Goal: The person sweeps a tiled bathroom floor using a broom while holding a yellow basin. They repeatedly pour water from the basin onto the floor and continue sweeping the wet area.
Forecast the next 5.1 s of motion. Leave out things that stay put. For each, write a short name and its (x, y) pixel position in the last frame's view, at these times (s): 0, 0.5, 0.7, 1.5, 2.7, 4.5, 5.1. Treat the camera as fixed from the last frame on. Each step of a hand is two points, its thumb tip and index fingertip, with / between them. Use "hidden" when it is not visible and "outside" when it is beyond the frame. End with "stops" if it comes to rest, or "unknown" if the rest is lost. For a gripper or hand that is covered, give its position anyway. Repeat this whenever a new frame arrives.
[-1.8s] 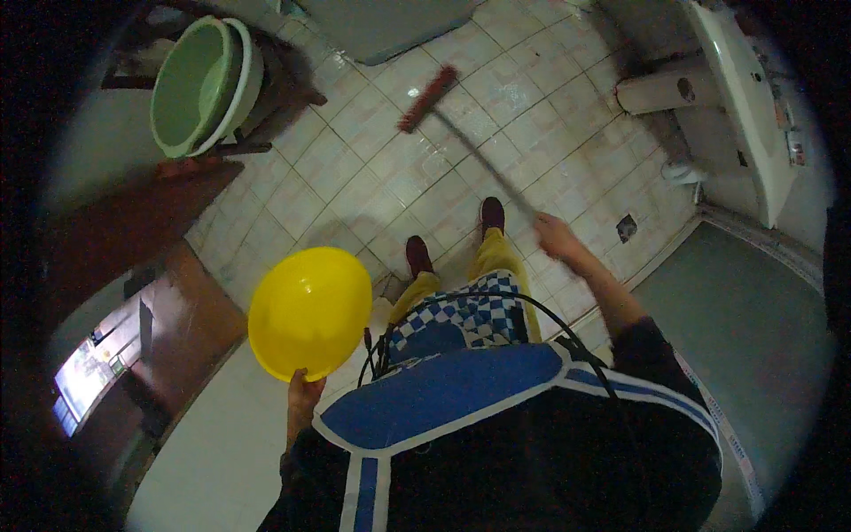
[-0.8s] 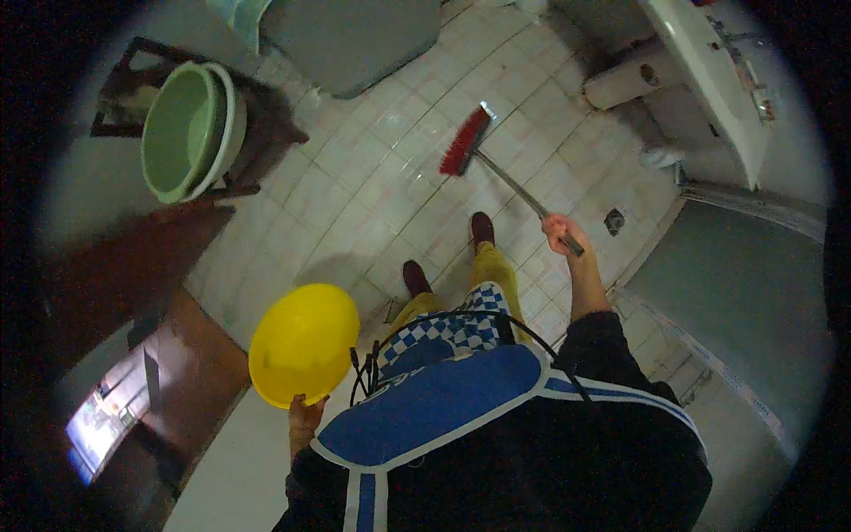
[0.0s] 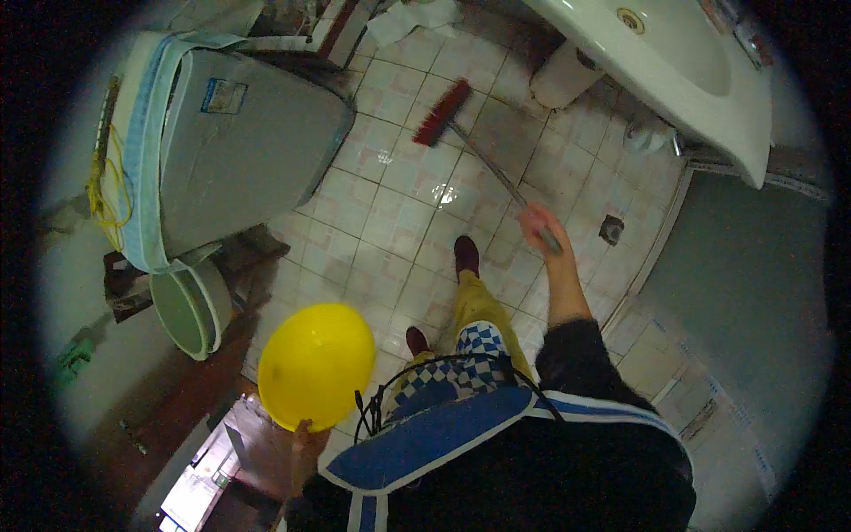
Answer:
yellow plastic basin: (316, 366) (304, 331) (305, 334) (297, 300) (314, 308) (338, 326) (355, 302)
red-bristled broom with gray handle: (479, 154) (498, 179) (433, 122) (598, 256) (604, 298) (577, 246) (637, 295)
left hand: (307, 416)/(319, 409) (290, 394)/(297, 387) (290, 391)/(300, 386) (268, 358)/(280, 353) (278, 355)/(287, 348) (295, 374)/(308, 373) (308, 356)/(314, 347)
right hand: (540, 207)/(536, 212) (543, 269)/(534, 258) (467, 162)/(470, 178) (589, 314)/(586, 309) (597, 338)/(594, 346) (577, 289)/(580, 297) (618, 347)/(617, 332)

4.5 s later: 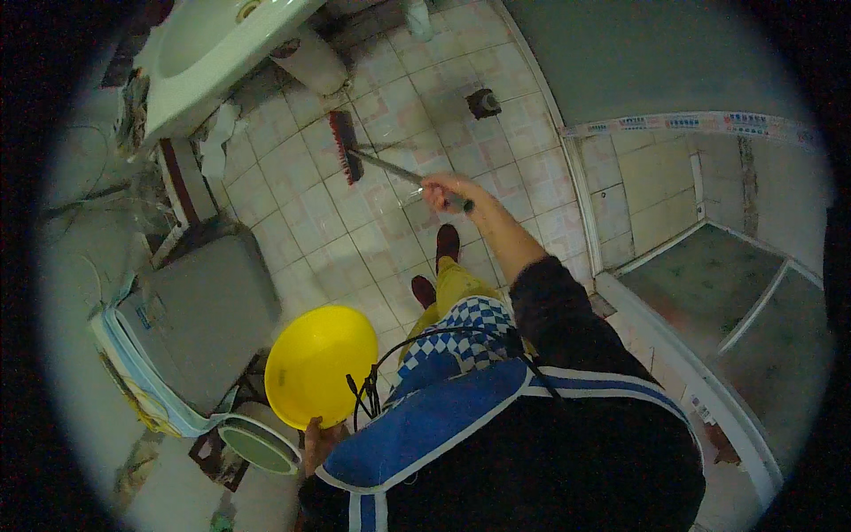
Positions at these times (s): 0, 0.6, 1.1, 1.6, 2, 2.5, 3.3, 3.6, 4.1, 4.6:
yellow plastic basin: (322, 366) (312, 342) (283, 326) (255, 289) (218, 266) (210, 273) (240, 210) (235, 204) (275, 153) (279, 165)
red-bristled broom with gray handle: (382, 164) (491, 131) (351, 147) (466, 145) (377, 204) (386, 112) (472, 80) (491, 66) (515, 173) (517, 351)
left hand: (318, 419)/(329, 413) (309, 400)/(315, 392) (276, 397)/(284, 390) (242, 346)/(251, 337) (200, 318)/(211, 311) (188, 321)/(202, 319) (197, 268)/(208, 266) (190, 254)/(200, 256) (219, 182)/(230, 187) (219, 191)/(227, 191)
right hand: (425, 187)/(433, 189) (524, 186)/(519, 175) (378, 158)/(385, 163) (473, 210)/(474, 200) (417, 240)/(423, 249) (395, 176)/(394, 180) (472, 139)/(469, 154) (484, 98)/(479, 108) (495, 259)/(485, 264) (497, 351)/(494, 351)

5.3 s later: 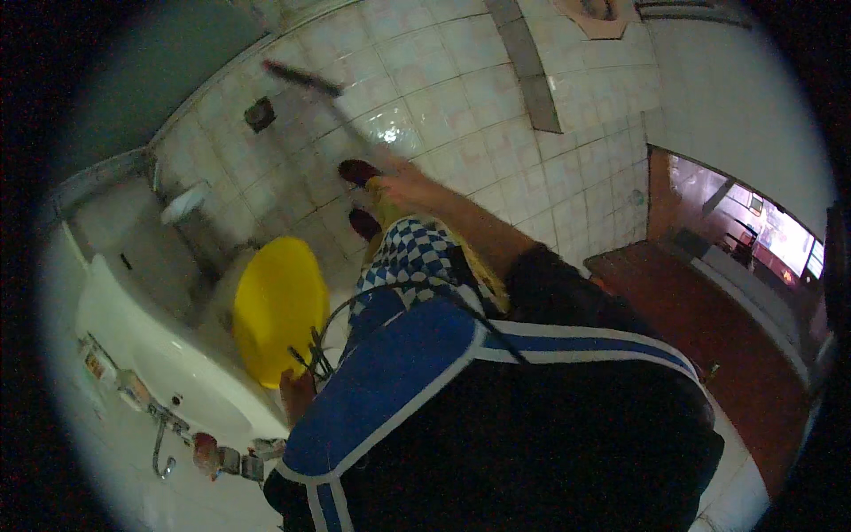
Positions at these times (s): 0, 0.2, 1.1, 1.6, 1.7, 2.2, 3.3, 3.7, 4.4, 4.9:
yellow plastic basin: (281, 311) (283, 302) (300, 329) (315, 324) (320, 329) (326, 333) (451, 359) (483, 360) (455, 338) (479, 323)
red-bristled broom with gray handle: (339, 116) (491, 138) (259, 132) (315, 95) (301, 116) (231, 108) (227, 141) (256, 106) (190, 126) (177, 114)
left hand: (290, 366)/(296, 355) (287, 364)/(292, 354) (325, 381)/(327, 372) (345, 377)/(347, 367) (357, 378)/(357, 367) (358, 379)/(358, 367) (487, 372)/(483, 361) (485, 366)/(481, 356) (456, 341)/(453, 330) (540, 333)/(536, 320)
right hand: (383, 184)/(382, 168) (506, 203)/(504, 200) (285, 148)/(298, 155) (348, 147)/(354, 137) (346, 147)/(351, 140) (282, 106)/(284, 102) (269, 95)/(267, 84) (311, 92)/(329, 91) (172, 83)/(178, 85) (140, 67)/(140, 74)

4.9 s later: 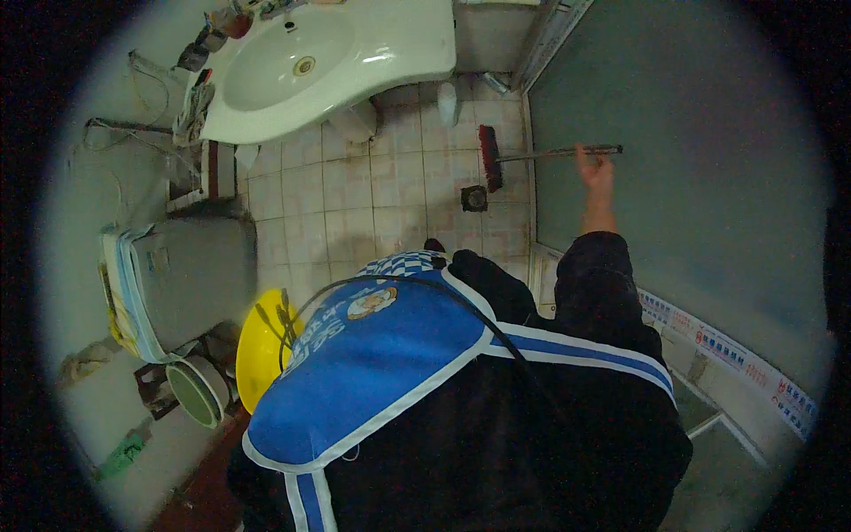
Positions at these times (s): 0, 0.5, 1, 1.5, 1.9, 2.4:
yellow plastic basin: (265, 346) (276, 363) (285, 354) (269, 353) (252, 366) (249, 381)
left hand: (257, 393)/(264, 389) (280, 394)/(286, 389) (295, 373)/(301, 368) (291, 392)/(296, 383) (277, 387)/(280, 384) (269, 397)/(273, 391)
right hand: (599, 152)/(593, 147) (567, 176)/(565, 175) (492, 220)/(492, 225) (425, 233)/(434, 236) (305, 187)/(311, 182) (229, 78)/(214, 62)

